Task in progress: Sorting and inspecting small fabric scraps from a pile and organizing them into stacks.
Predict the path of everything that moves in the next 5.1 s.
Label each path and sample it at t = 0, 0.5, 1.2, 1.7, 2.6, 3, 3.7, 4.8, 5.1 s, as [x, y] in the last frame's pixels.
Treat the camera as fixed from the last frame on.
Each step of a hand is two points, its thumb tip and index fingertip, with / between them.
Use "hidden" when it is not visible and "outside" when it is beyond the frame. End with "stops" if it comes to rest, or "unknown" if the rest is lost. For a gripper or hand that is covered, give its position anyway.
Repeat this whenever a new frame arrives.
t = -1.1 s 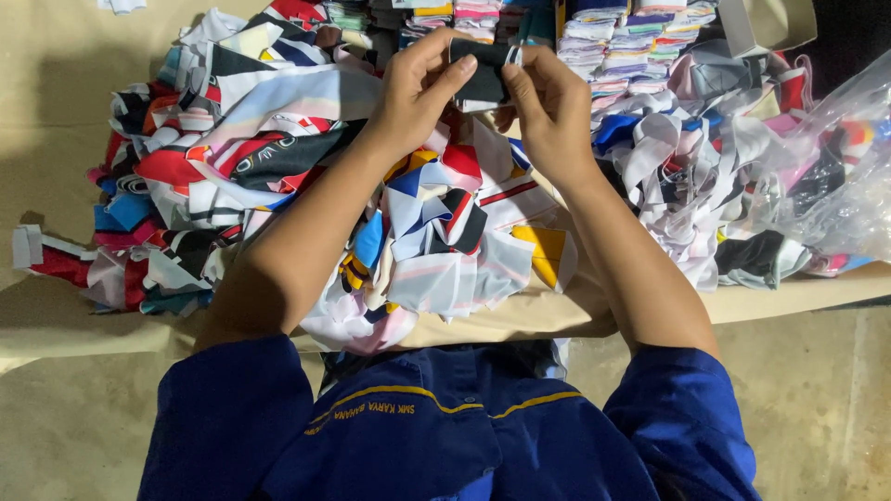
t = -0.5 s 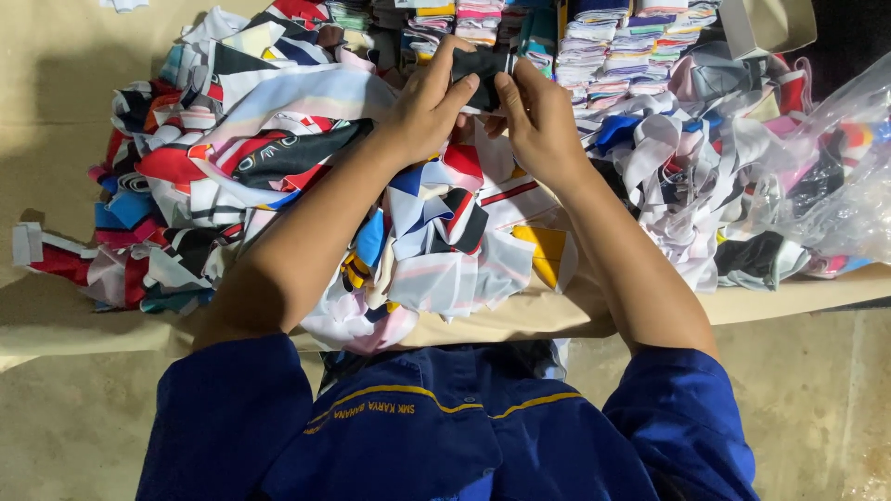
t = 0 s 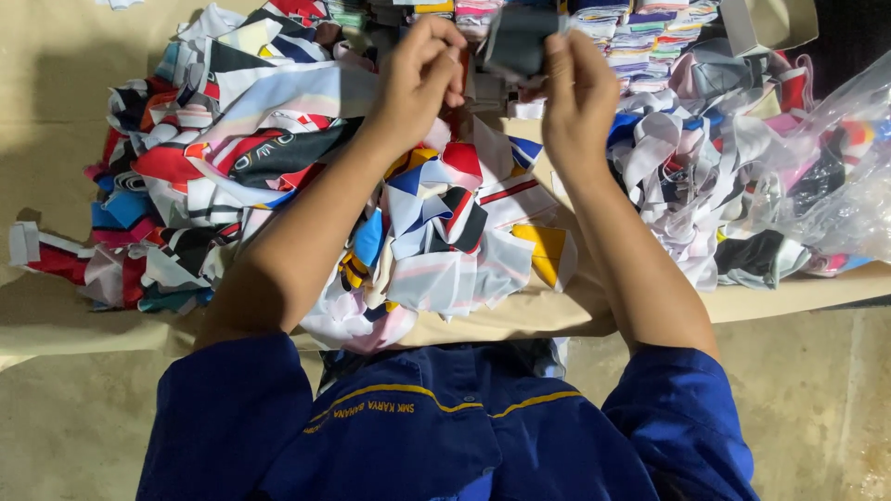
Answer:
small stack of black and white fabric scraps: [522, 42] [529, 47] [489, 76] [487, 69] [483, 78] [483, 81] [477, 75] [519, 60] [494, 78]
left hand: [455, 54]/[460, 52] [459, 51]/[465, 41] [481, 73]/[492, 68] [484, 80]/[493, 52] [467, 82]/[479, 60] [465, 81]/[482, 60] [479, 73]/[482, 75] [473, 69]/[477, 59] [478, 82]/[489, 69]
right hand: [552, 43]/[533, 53] [561, 42]/[541, 54] [503, 68]/[497, 65] [497, 74]/[500, 59] [500, 83]/[478, 64] [504, 83]/[476, 70] [482, 91]/[483, 62] [534, 59]/[526, 42] [502, 80]/[498, 58]

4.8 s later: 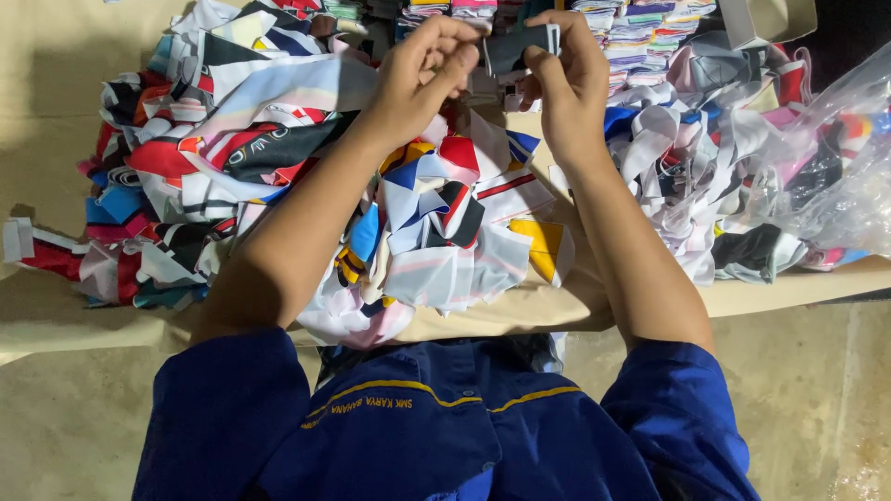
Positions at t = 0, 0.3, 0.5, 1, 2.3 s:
small stack of black and white fabric scraps: [518, 53] [492, 71] [496, 66] [522, 63] [478, 71]
left hand: [471, 61]/[475, 51] [476, 75]/[487, 62] [469, 60]/[476, 46] [482, 87]/[481, 21] [475, 75]/[479, 39]
right hand: [533, 51]/[524, 34] [501, 73]/[496, 50] [509, 78]/[524, 59] [541, 57]/[534, 43] [485, 79]/[480, 70]

